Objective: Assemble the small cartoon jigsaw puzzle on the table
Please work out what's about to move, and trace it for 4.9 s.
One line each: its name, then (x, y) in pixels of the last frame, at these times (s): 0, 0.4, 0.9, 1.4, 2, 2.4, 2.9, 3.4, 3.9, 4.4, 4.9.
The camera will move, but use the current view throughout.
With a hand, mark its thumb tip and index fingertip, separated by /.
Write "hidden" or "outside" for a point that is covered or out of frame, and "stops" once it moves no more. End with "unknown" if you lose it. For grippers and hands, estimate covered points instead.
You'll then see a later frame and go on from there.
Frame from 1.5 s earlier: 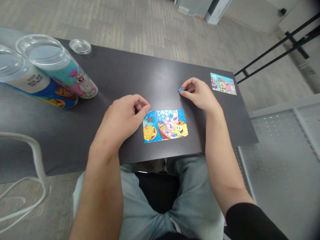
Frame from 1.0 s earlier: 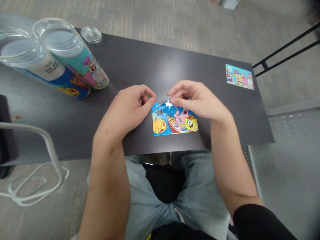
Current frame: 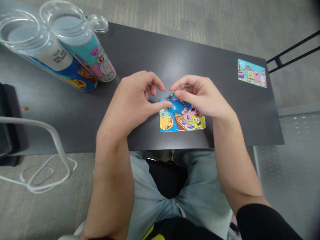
small blue jigsaw piece: (173, 95) (165, 103) (165, 105) (165, 107) hidden hidden hidden hidden hidden hidden hidden
blue cartoon jigsaw puzzle: (182, 116) (182, 116) (182, 116) (182, 116) (185, 110) (195, 91) (246, 103) (269, 105) (266, 108) (266, 108) (227, 100)
left hand: (172, 106)/(161, 94) (165, 120)/(159, 105) (164, 119)/(159, 106) (168, 118)/(159, 105) (159, 90)/(153, 91) (147, 108)/(142, 113) (147, 117)/(141, 118) (146, 114)/(141, 116) (163, 121)/(151, 90) (163, 119)/(150, 88) (163, 120)/(148, 90)
right hand: (168, 96)/(171, 93) (162, 110)/(165, 102) (163, 110)/(165, 102) (162, 109)/(167, 98) (190, 123)/(186, 111) (203, 98)/(195, 91) (256, 109)/(241, 101) (244, 118)/(237, 102) (193, 118)/(197, 97) (210, 111)/(222, 94) (210, 107)/(234, 91)

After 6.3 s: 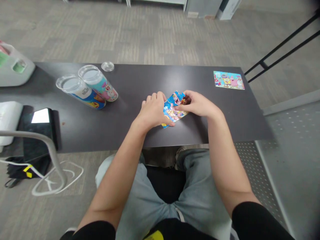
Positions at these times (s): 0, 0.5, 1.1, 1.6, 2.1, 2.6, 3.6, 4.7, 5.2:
blue cartoon jigsaw puzzle: (174, 109) (170, 106) (170, 106) (164, 106) (164, 106) (167, 107) (156, 110) (145, 110) (145, 111)
clear tube with dark blue label: (84, 93) (84, 93) (84, 93) (84, 93) (84, 93) (84, 93) (84, 93) (82, 94) (69, 91)
left hand: (170, 125)/(165, 102) (172, 124)/(168, 104) (161, 111)/(167, 102) (161, 121)/(156, 103) (161, 116)/(159, 110) (159, 116)/(158, 110) (159, 105)/(160, 93) (94, 96)/(77, 80) (96, 90)/(80, 84)

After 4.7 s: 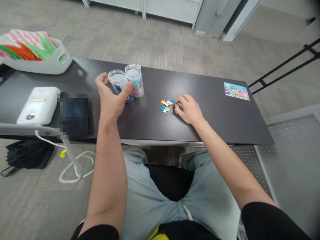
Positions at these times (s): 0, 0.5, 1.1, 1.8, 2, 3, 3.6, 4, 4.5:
blue cartoon jigsaw puzzle: (170, 105) (170, 106) (186, 108) (186, 108) (186, 108) (186, 108) (171, 107) (169, 105) (172, 106)
clear tube with dark blue label: (121, 85) (116, 82) (170, 95) (175, 95) (175, 95) (161, 86) (134, 83) (135, 86) (144, 94)
left hand: (131, 88)/(112, 74) (135, 83)/(117, 78) (172, 103)/(171, 88) (174, 104)/(176, 90) (173, 104)/(175, 91) (170, 93)/(160, 87) (149, 86)/(133, 81) (149, 90)/(133, 87) (152, 102)/(144, 90)
right hand: (175, 106)/(174, 106) (175, 107)/(178, 108) (189, 83)/(197, 93) (210, 49)/(195, 70) (216, 50)/(194, 70) (226, 67)/(218, 68) (167, 113)/(177, 96) (171, 107)/(172, 106) (172, 109)/(178, 103)

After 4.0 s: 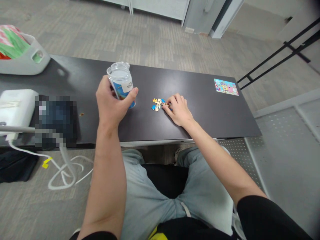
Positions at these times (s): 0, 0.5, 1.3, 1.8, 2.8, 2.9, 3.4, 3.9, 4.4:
blue cartoon jigsaw puzzle: (162, 105) (165, 105) (173, 108) (174, 108) (176, 108) (177, 107) (168, 109) stops
clear tube with dark blue label: (123, 86) (134, 94) (136, 97) stops
left hand: (139, 90)/(121, 87) (144, 102)/(134, 90) (173, 115)/(170, 104) (170, 112)/(174, 108) (171, 106)/(174, 106) (173, 105)/(176, 105) (135, 87)/(134, 79) (138, 90)/(131, 80) (141, 88)/(123, 79)
right hand: (163, 106)/(164, 105) (164, 108)/(170, 101) (175, 115)/(174, 106) (177, 115)/(173, 106) (176, 113)/(176, 106) (175, 112)/(176, 106) (172, 107)/(176, 103) (133, 80)/(142, 71) (128, 90)/(131, 80)

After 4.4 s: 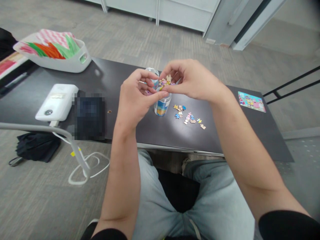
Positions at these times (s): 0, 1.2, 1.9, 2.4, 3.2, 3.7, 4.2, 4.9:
blue cartoon jigsaw puzzle: (188, 116) (175, 112) (183, 116) (187, 112) (186, 114) (188, 115) (190, 117) (190, 117)
left hand: (170, 93)/(155, 83) (131, 62)/(144, 83) (177, 121)/(179, 119) (187, 121)/(192, 114) (181, 116)/(177, 112) (183, 118)/(178, 113) (181, 99)/(186, 93) (157, 96)/(157, 83)
right hand: (158, 93)/(162, 85) (171, 113)/(171, 110) (191, 102)/(184, 107) (181, 114)/(181, 107) (187, 114)/(183, 111) (191, 110)/(185, 109) (194, 103)/(188, 103) (156, 85)/(158, 80)

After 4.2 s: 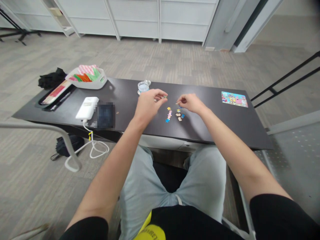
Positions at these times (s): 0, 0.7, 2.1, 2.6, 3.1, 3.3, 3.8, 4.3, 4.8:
left hand: (164, 101)/(167, 96) (149, 100)/(147, 92) (171, 118)/(167, 115) (167, 120)/(168, 118) (167, 120)/(169, 120) (162, 108)/(164, 107) (147, 93)/(147, 90) (152, 92)/(147, 93) (148, 99)/(147, 92)
right hand: (180, 104)/(177, 105) (146, 93)/(148, 89) (182, 119)/(183, 118) (177, 116)/(174, 114) (173, 118)/(171, 118) (172, 118)/(172, 118) (173, 117)/(172, 117) (151, 97)/(149, 97) (175, 101)/(172, 101)

